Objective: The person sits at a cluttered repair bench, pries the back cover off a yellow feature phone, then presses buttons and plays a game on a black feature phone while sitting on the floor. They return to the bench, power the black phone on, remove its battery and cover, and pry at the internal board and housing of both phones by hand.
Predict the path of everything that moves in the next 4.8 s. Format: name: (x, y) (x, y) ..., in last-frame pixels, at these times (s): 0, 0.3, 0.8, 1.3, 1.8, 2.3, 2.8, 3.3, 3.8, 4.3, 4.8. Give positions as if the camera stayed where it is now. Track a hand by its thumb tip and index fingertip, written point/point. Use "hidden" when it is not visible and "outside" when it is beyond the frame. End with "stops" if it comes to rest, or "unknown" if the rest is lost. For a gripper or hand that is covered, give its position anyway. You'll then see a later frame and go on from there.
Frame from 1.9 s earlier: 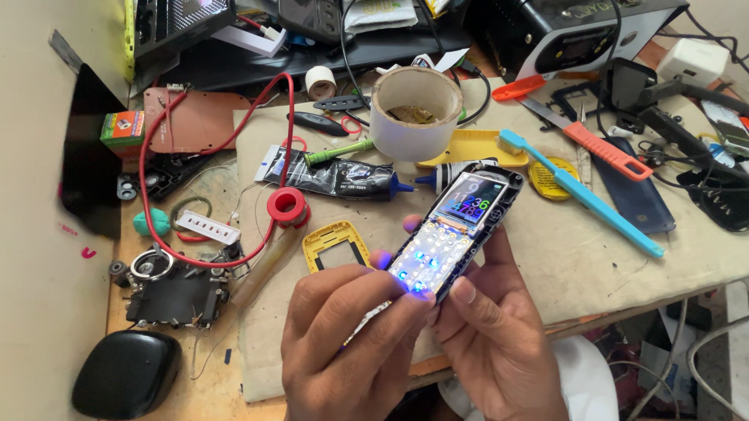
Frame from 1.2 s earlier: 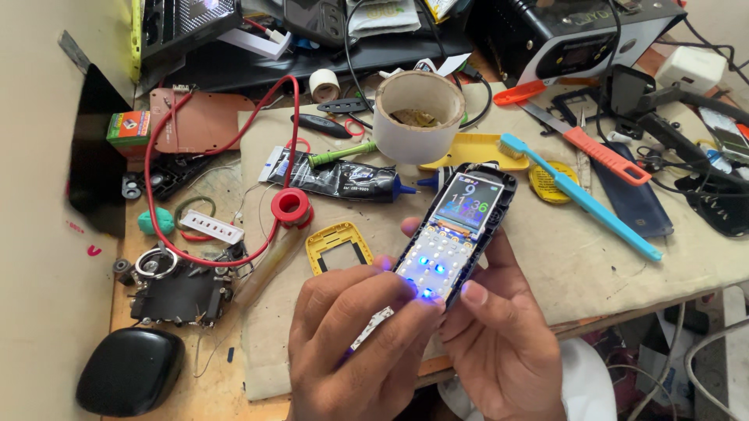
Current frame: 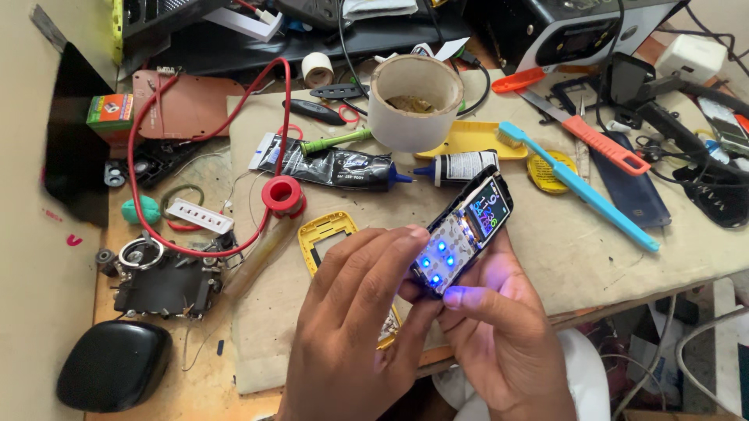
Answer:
phone circuit board with screen: (461, 236) (460, 236) (457, 234) (455, 236) (461, 238) (393, 296) (298, 350) (278, 350) (277, 350) (301, 309) (326, 288)
black phone back housing: (447, 214) (445, 215) (443, 208) (440, 212) (445, 215) (386, 267) (290, 316) (284, 318) (284, 323) (300, 279) (314, 264)
left hand: (434, 297)/(412, 233) (433, 297)/(409, 232) (437, 293)/(403, 233) (438, 297)/(400, 238) (438, 301)/(399, 244) (369, 302)/(368, 231) (310, 362)/(216, 265) (313, 374)/(229, 292) (312, 375)/(237, 279) (323, 323)/(265, 250) (315, 306)/(278, 260)
right hand: (455, 296)/(452, 210) (455, 302)/(444, 212) (468, 293)/(439, 226) (461, 292)/(440, 221) (456, 292)/(437, 229) (435, 350)/(418, 253) (388, 355)/(367, 316) (374, 380)/(351, 332) (370, 377)/(348, 333) (380, 340)/(360, 297) (410, 276)/(393, 241)

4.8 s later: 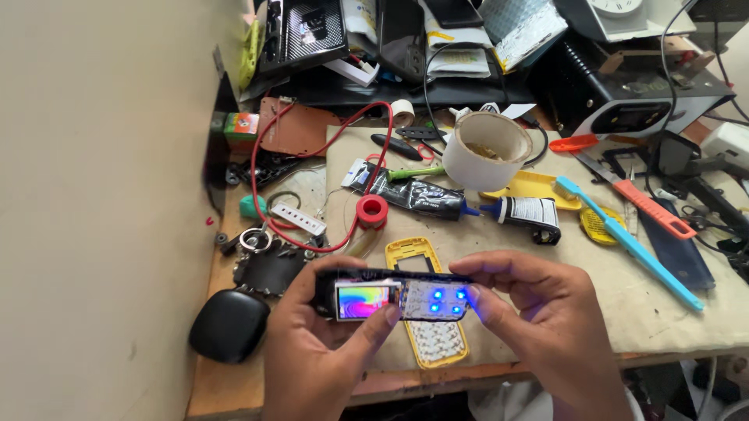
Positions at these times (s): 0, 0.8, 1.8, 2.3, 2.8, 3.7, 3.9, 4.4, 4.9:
phone circuit board with screen: (400, 299) (396, 319) (395, 307) (385, 308) (403, 304) (411, 307) (410, 302) (407, 293) (392, 306)
black phone back housing: (392, 277) (390, 306) (382, 294) (373, 298) (397, 291) (398, 295) (395, 286) (419, 283) (351, 307)
left hand: (393, 313)/(363, 269) (403, 319)/(379, 292) (390, 319)/(360, 283) (386, 313)/(355, 282) (394, 287)/(385, 289) (395, 292)/(382, 292) (386, 288)/(379, 284) (356, 300)/(355, 252) (299, 286)/(356, 253)
right hand: (475, 301)/(461, 268) (465, 308)/(456, 294) (456, 312)/(466, 285) (440, 320)/(456, 298) (427, 316)/(466, 299) (440, 315)/(464, 296) (431, 318)/(450, 270) (412, 310)/(435, 290) (399, 355)/(391, 329)

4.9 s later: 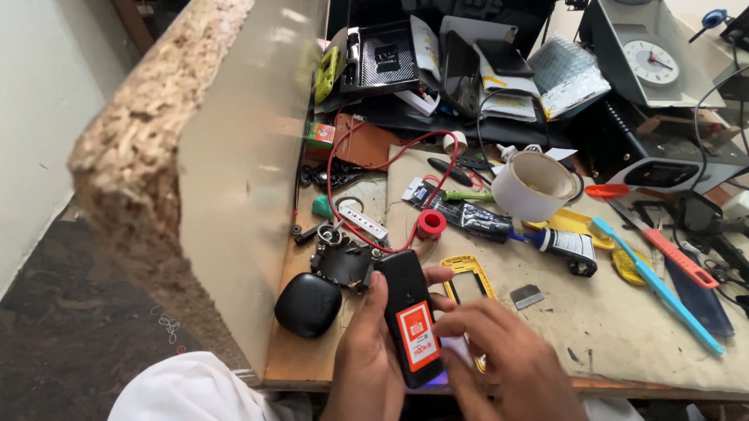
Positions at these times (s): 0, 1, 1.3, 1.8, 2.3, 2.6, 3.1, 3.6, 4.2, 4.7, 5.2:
phone circuit board with screen: (441, 312) (411, 331) (417, 329) (415, 328) (410, 327) (416, 322) (421, 320) (422, 316) (487, 277) (511, 254) (501, 248)
black phone back housing: (408, 306) (413, 306) (412, 308) (407, 307) (405, 308) (410, 308) (413, 307) (416, 300) (484, 264) (509, 241) (644, 253)
orange phone battery: (418, 336) (418, 358) (460, 341) (552, 285) stops
white SIM card: hidden hidden (408, 324) (402, 323) (401, 328) (402, 328) (409, 323) (418, 329) (466, 299) (505, 274) hidden
left hand: (367, 281)/(414, 260) (382, 271)/(430, 269) (373, 268)/(426, 260) (360, 263)/(418, 248) (347, 270)/(412, 245) (353, 274)/(418, 245) (357, 272)/(422, 247) (362, 262)/(427, 241) (437, 216)/(508, 209) (476, 189)/(525, 192) (646, 271)/(643, 234)
right hand: (444, 358)/(439, 332) (432, 354)/(432, 325) (485, 352)/(496, 336) (543, 296)/(555, 271) (427, 350)/(434, 315) (414, 334)/(427, 305) (412, 338)/(420, 308) (433, 325)/(429, 292) (473, 291)/(471, 276) (543, 252)/(521, 244) (593, 258)/(560, 235)

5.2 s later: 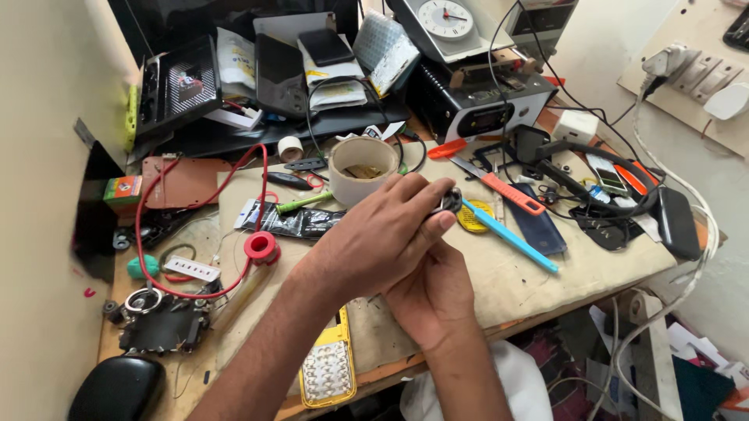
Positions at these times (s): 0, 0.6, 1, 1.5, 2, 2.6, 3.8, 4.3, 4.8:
phone circuit board with screen: (329, 240) (309, 238) (284, 295) (273, 306) (270, 305) (312, 293) (316, 272) (317, 285) (324, 289)
black phone back housing: (449, 201) (301, 223) (273, 279) (263, 294) (262, 293) (309, 275) (324, 268) (323, 280) (327, 268)
left hand: (450, 220)/(449, 183) (244, 181)/(301, 164) (197, 250)/(263, 212) (194, 280)/(253, 241) (193, 283)/(248, 241) (269, 261)/(295, 239) (311, 273)/(317, 223) (316, 283)/(318, 235) (322, 277)/(324, 240)
right hand: (431, 217)/(397, 204) (472, 218)/(412, 226) (396, 255)/(393, 241) (289, 360)/(296, 308) (297, 355)/(295, 303) (351, 318)/(335, 287) (361, 329)/(344, 289) (363, 330)/(340, 294) (370, 319)/(346, 289)

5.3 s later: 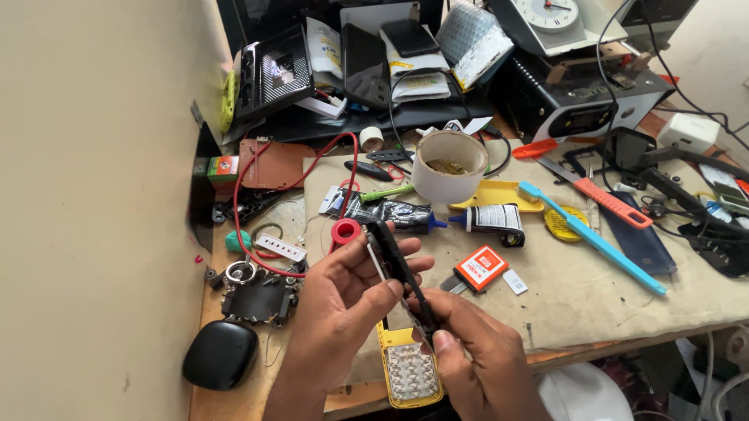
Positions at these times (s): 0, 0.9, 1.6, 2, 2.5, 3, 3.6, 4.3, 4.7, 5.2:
phone circuit board with screen: (398, 292) (405, 316) (381, 303) (403, 282) (403, 268) (408, 279) (414, 293) (399, 302) (387, 274) (395, 278)
black phone back housing: (400, 275) (385, 298) (389, 285) (404, 255) (420, 244) (432, 229) (455, 257) (457, 247) (453, 228) (452, 243)
left hand: (396, 285)/(401, 237) (376, 306)/(389, 223) (375, 285)/(378, 247) (406, 261)/(400, 256) (412, 267)/(407, 252) (407, 252)/(407, 252) (382, 252)/(396, 258) (374, 258)/(386, 263) (375, 263)/(380, 220) (377, 248)/(376, 204)
right hand: (445, 335)/(420, 298) (415, 373)/(447, 296) (419, 354)/(421, 316) (445, 315)/(422, 297) (450, 314)/(431, 321) (471, 282)/(456, 285) (491, 280)/(474, 295) (505, 267)/(477, 283) (484, 280)/(466, 276) (500, 293)/(470, 256)

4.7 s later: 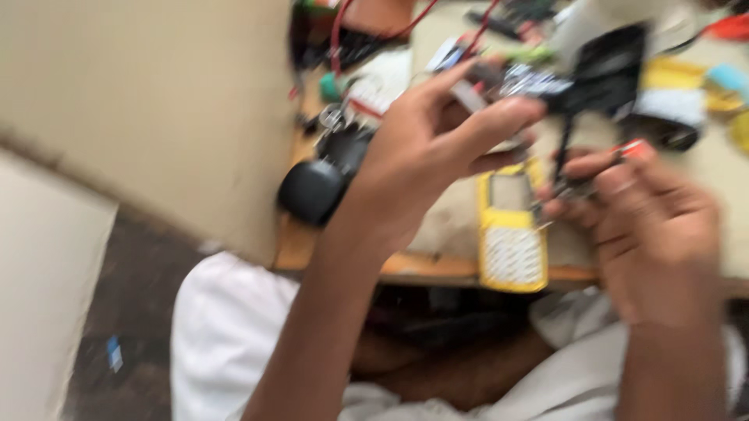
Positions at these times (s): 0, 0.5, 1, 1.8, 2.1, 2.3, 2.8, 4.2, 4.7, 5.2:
phone circuit board with screen: (513, 138) (516, 148) (507, 163) (527, 159) (530, 157) (527, 156) (523, 160) (583, 142) (595, 176) (559, 190)
black phone back housing: (599, 105) (593, 124) (584, 150) (572, 166) (562, 160) (562, 156) (543, 151) (613, 123) (619, 154) (567, 156)
left hand: (511, 112)/(515, 72) (511, 101)/(508, 56) (488, 121)/(497, 75) (527, 155)/(489, 70) (532, 155)/(487, 70) (526, 155)/(478, 71) (534, 161)/(474, 93) (667, 113)/(609, 65) (544, 135)/(548, 83) (511, 176)/(511, 93)
right hand: (619, 177)/(594, 170) (646, 191)/(609, 146) (663, 208)/(589, 156) (628, 235)/(582, 196) (577, 242)/(567, 182) (583, 224)/(573, 164) (557, 212)/(557, 161) (616, 197)/(583, 150) (642, 203)/(583, 176) (607, 203)/(576, 163)

